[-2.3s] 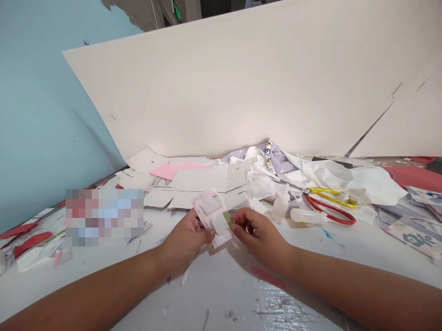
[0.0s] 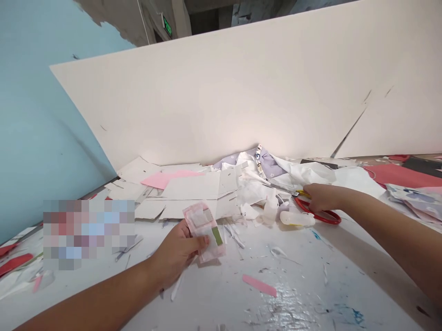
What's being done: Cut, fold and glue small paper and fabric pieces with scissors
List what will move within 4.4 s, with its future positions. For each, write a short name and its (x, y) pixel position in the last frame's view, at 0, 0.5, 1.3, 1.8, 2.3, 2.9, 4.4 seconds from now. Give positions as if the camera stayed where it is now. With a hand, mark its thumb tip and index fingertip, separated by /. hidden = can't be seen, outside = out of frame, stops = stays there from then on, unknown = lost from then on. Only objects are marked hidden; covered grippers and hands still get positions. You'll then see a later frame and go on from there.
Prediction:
small pink and lavender folding card: (204, 232) (203, 230) (182, 215) (182, 214) (187, 217) (191, 221) (190, 222)
red and yellow handled scissors: (309, 204) (349, 173) (257, 245) (260, 244) (257, 244) (254, 247) (250, 245)
left hand: (213, 237)/(213, 225) (210, 232)/(210, 220) (195, 219)/(191, 211) (192, 216)/(190, 210) (194, 218)/(193, 207) (198, 224)/(197, 209) (198, 223)/(196, 207)
right hand: (304, 200)/(306, 200) (334, 172)/(346, 164) (244, 247)/(264, 246) (249, 248)/(269, 248) (244, 246)/(264, 249) (238, 249)/(259, 250) (233, 251)/(253, 249)

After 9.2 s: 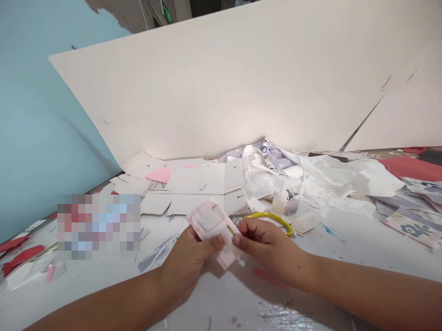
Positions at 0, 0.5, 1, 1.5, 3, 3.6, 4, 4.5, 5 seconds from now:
small pink and lavender folding card: (215, 232) (216, 233) (216, 235) (221, 228) (221, 225) (214, 230) (215, 235) (223, 227) (231, 235)
left hand: (227, 235)/(226, 229) (222, 225)/(226, 225) (222, 226)/(222, 231) (224, 228)/(231, 227) (224, 228)/(229, 224) (218, 223)/(222, 225) (219, 225)/(219, 228) (218, 224)/(224, 220) (219, 244)/(231, 217)
right hand: (235, 237)/(240, 246) (234, 244)/(245, 254) (233, 252)/(243, 260) (236, 250)/(237, 253) (234, 241)/(231, 244) (232, 240)/(236, 258) (232, 253)/(239, 264) (235, 232)/(234, 239) (237, 229)/(238, 241)

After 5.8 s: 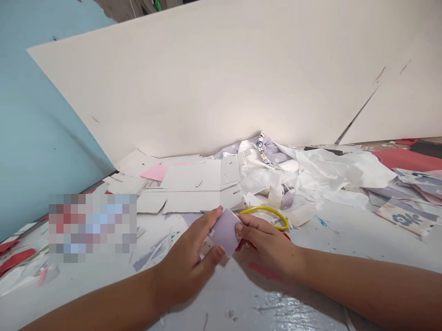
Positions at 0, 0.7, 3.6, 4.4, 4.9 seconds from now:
small pink and lavender folding card: (227, 232) (224, 239) (352, 192) (352, 192) hidden
lavender patterned fabric: (269, 152) (269, 152) hidden (286, 142) (260, 143)
left hand: (220, 248)/(222, 213) (220, 234)/(215, 243) (185, 202)/(182, 199) (189, 201)/(188, 199) (265, 139)/(260, 132)
right hand: (234, 225)/(231, 238) (228, 240)/(234, 247) unknown

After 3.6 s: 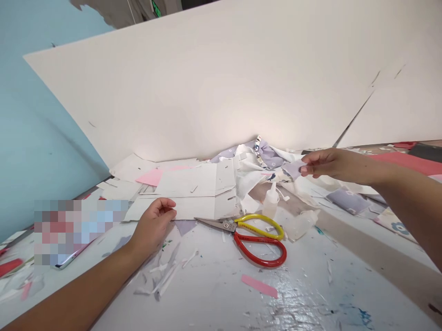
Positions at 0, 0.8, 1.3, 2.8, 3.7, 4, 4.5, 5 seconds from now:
lavender patterned fabric: hidden (282, 147) (255, 148) (248, 160) (244, 158) (245, 158) (251, 165) (254, 164)
left hand: (177, 209)/(174, 206) (181, 210)/(179, 207) (258, 146)/(253, 138) (231, 151)/(232, 155) (220, 150)/(221, 152) (222, 151)/(223, 154) (244, 152)/(242, 156) (254, 168)/(249, 162)

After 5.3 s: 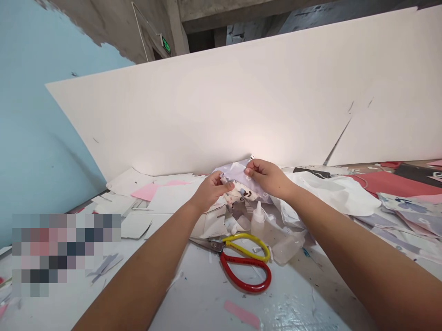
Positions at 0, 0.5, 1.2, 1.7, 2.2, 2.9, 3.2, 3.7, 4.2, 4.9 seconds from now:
red and yellow handled scissors: (236, 254) (236, 254) (236, 254) (236, 254) (237, 257) (314, 196) (294, 200) (268, 204) (336, 185) (387, 194)
lavender patterned fabric: (240, 178) (240, 180) (234, 181) (241, 183) (243, 186) (243, 187) (245, 193) (241, 193) (243, 196) (245, 198)
small translucent glue bottle: (258, 222) (258, 222) (258, 222) (258, 222) (258, 222) (258, 222) (258, 222) (260, 224) (326, 212) (362, 226)
left hand: (234, 183)/(231, 179) (134, 191)/(122, 189) (237, 193)/(237, 184) (229, 186)/(230, 188) (229, 187)/(230, 190) (226, 187)/(227, 191) (232, 191)/(231, 192) (226, 188)/(224, 189) (223, 191)/(222, 193) (222, 195)/(221, 195)
right hand: (246, 171)/(251, 176) (244, 174)/(251, 179) (241, 178)/(241, 182) (255, 173)/(251, 176) (262, 275)/(261, 272) (302, 207)/(310, 210) unknown

